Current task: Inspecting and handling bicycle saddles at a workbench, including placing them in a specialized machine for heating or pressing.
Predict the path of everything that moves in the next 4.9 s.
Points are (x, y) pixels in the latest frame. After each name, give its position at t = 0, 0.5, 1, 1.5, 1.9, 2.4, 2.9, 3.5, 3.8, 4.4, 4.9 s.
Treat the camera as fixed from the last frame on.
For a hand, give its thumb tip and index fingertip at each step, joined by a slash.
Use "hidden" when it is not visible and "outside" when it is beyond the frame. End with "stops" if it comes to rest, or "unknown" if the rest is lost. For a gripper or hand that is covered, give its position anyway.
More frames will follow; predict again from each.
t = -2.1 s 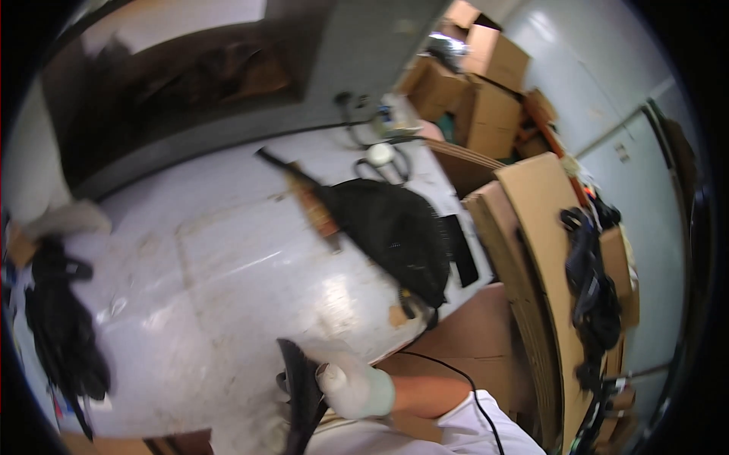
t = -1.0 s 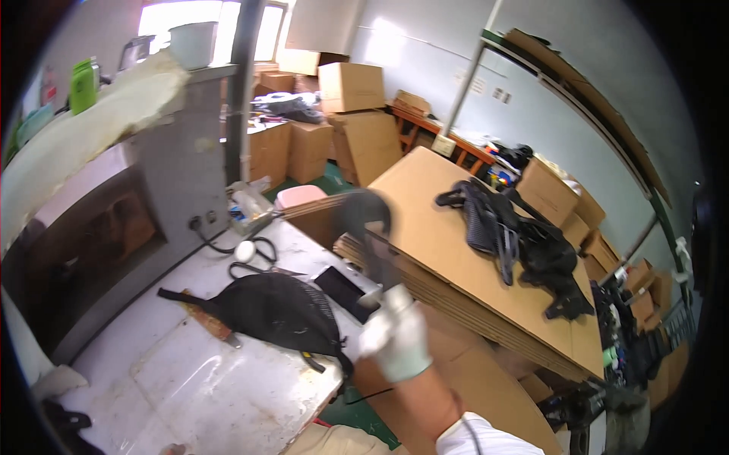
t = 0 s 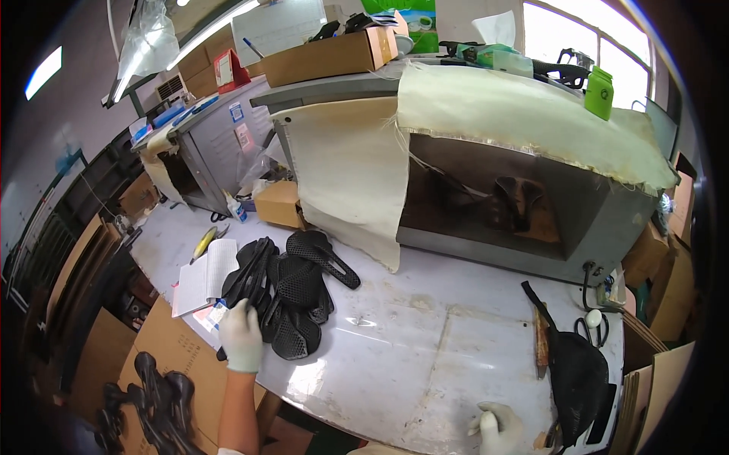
black honeycomb saddle pad: (247, 276) (442, 383) (479, 394) (562, 250) (518, 200) (519, 206) (519, 206) (519, 206) (519, 206) (519, 206) (520, 192)
black honeycomb saddle pad: (518, 201) (518, 201) (517, 198) (428, 354) (422, 364) stops
black saddle base shell: (450, 191) (450, 191) (450, 191) (450, 191) (450, 191) (458, 201) (475, 346) (474, 348) (511, 357) (508, 405) (500, 399)
black saddle base shell: hidden hidden hidden hidden hidden hidden (185, 452) (190, 448) (237, 409) (460, 191) (460, 191)
left hand: (256, 314)/(247, 303) (418, 355)/(414, 336) (529, 228)/(512, 204) (395, 411)/(387, 385) (361, 405)/(349, 383) (355, 406)/(350, 390) (240, 427)/(237, 422) outside (235, 444)/(236, 429) (423, 215)/(437, 224) (528, 218)/(516, 203)
right hand: (486, 414)/(481, 406) (489, 401)/(484, 398) (524, 420)/(511, 413) (608, 293)/(592, 297) (528, 228)/(523, 228) (482, 221)/(477, 226) (525, 357)/(511, 343) (521, 358)/(513, 343) (544, 380)/(531, 367) (512, 438)/(527, 423) (503, 445)/(516, 429)

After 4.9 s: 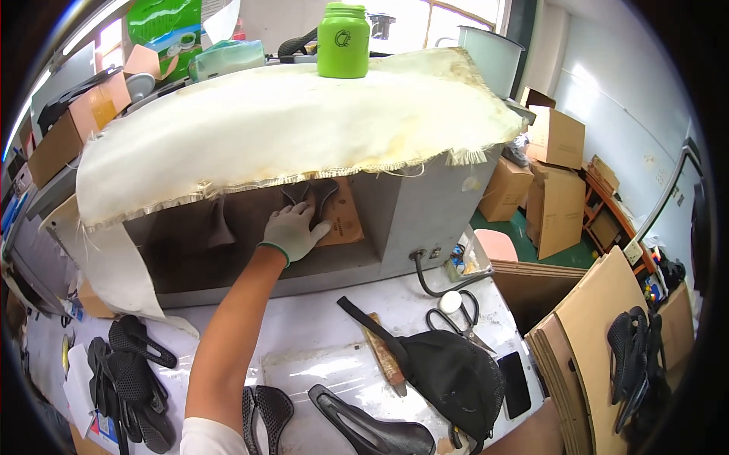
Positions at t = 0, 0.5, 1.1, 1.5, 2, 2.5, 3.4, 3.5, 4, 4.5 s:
black honeycomb saddle pad: (268, 415) (268, 415) outside outside outside outside outside outside outside outside
black saddle base shell: (370, 427) (366, 443) outside outside outside outside outside outside outside outside
left hand: (326, 224)/(312, 210) (268, 362)/(277, 351) outside outside/(300, 449) outside/(304, 444) outside outside/(310, 447) outside/(309, 451) outside/(320, 432) outside/(320, 431)
right hand: outside/(415, 437) outside outside outside/(339, 447) outside/(339, 444) outside outside/(338, 450) outside/(338, 451) outside/(339, 447) outside

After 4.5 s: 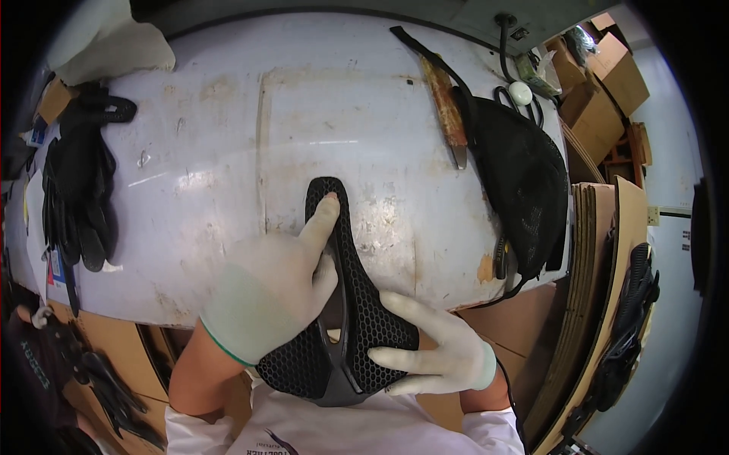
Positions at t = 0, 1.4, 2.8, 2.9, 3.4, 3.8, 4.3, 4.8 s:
black honeycomb saddle pad: (347, 307) (342, 295) (325, 304) (320, 306) (323, 304) (325, 302) (330, 299) (328, 297)
black saddle base shell: (335, 339) (337, 336) (336, 321) (333, 323) (337, 319) (335, 319) stops
left hand: (318, 260)/(330, 199) (315, 270)/(328, 209) (277, 403)/(291, 337) (260, 404)/(280, 334) (295, 400)/(304, 351) (304, 407)/(308, 352) (300, 366)/(302, 357) (316, 385)/(326, 375)
right hand: (389, 394)/(370, 355) (380, 376)/(355, 355) (377, 361)/(359, 344) (374, 361)/(356, 344) (374, 361)/(357, 344) (374, 362)/(358, 345) (373, 367)/(355, 348) (372, 372)/(353, 351)

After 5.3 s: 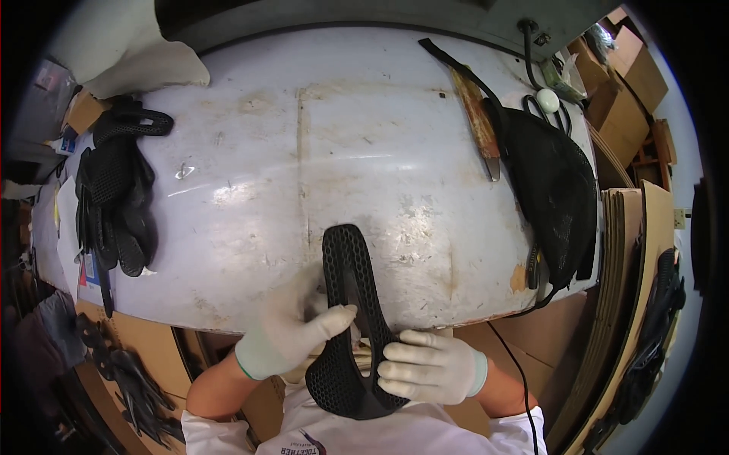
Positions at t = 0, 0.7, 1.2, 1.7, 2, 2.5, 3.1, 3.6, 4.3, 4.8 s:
black honeycomb saddle pad: (355, 330) (371, 380) (369, 377) (354, 381) (363, 408) (354, 404) (325, 387) (317, 384) (319, 406) (309, 394)
black saddle base shell: (361, 347) (376, 402) (371, 403) (358, 375) (347, 387) (343, 381) (307, 370) (305, 366) (308, 385) (303, 375)
left hand: (350, 312)/(336, 271) (375, 392)/(365, 325) (369, 396)/(363, 330) (359, 392)/(358, 364) (347, 410)/(361, 385) (347, 412)/(352, 385) (330, 391)/(336, 373) (334, 385)/(340, 362) (233, 427)/(205, 383) (213, 431)/(248, 376)
right hand: (406, 392)/(383, 380) (384, 360)/(367, 343) (374, 398)/(366, 336) (360, 411)/(366, 344) (345, 431)/(383, 398) (352, 421)/(378, 398) (349, 411)/(367, 376) (343, 401)/(366, 373) (370, 414)/(397, 389) (403, 398)/(412, 361)

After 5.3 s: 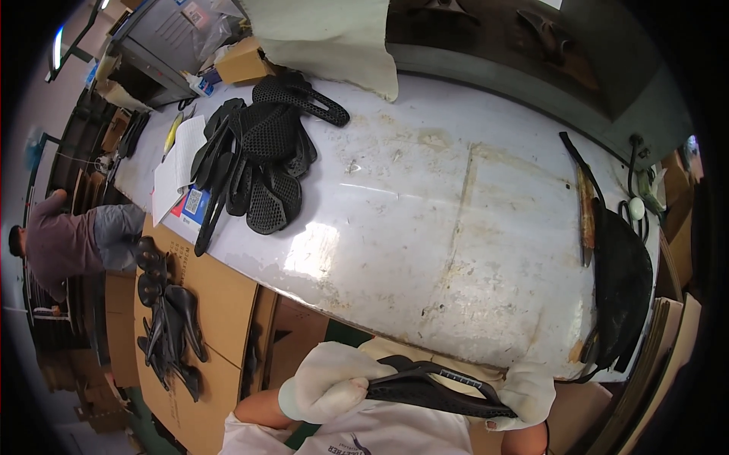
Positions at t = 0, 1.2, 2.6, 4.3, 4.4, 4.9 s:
black honeycomb saddle pad: (431, 396) (423, 394) (436, 369) (438, 357) (442, 357) (474, 357)
black saddle base shell: (431, 378) (438, 362) (457, 335) (456, 326) (458, 328) (478, 333)
left hand: (360, 398)/(388, 366) (416, 424)/(413, 382) (429, 376)/(422, 354) (437, 370)/(416, 336) (434, 378)/(429, 330) (451, 385)/(466, 341)
right hand: (474, 429)/(499, 395) (437, 405)/(475, 378) (453, 384)/(508, 377) (456, 368)/(505, 359) (458, 372)/(509, 359) (473, 378)/(516, 347)

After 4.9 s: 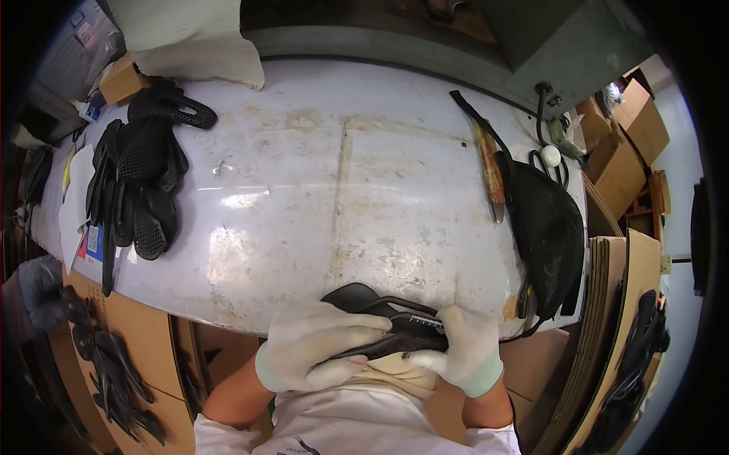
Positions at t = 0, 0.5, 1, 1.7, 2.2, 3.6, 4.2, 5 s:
black honeycomb saddle pad: (390, 342) (377, 303) (364, 304) (358, 382) (358, 387) (346, 385) (391, 377) (391, 373)
black saddle base shell: (387, 317) (378, 335) (379, 326) (372, 369) (375, 365) (360, 348) (381, 341) (377, 339)
left hand: (368, 381)/(374, 330) (370, 397)/(371, 291) (359, 366)/(356, 311) (347, 410)/(364, 378) (360, 407)/(357, 377) (343, 401)/(336, 375) (385, 403)/(387, 363) (381, 399)/(378, 367)
right hand: (398, 363)/(439, 321) (404, 335)/(373, 317) (417, 356)/(430, 280) (391, 405)/(397, 377) (376, 400)/(400, 374) (380, 398)/(369, 373) (385, 386)/(408, 364) (405, 383)/(406, 364)

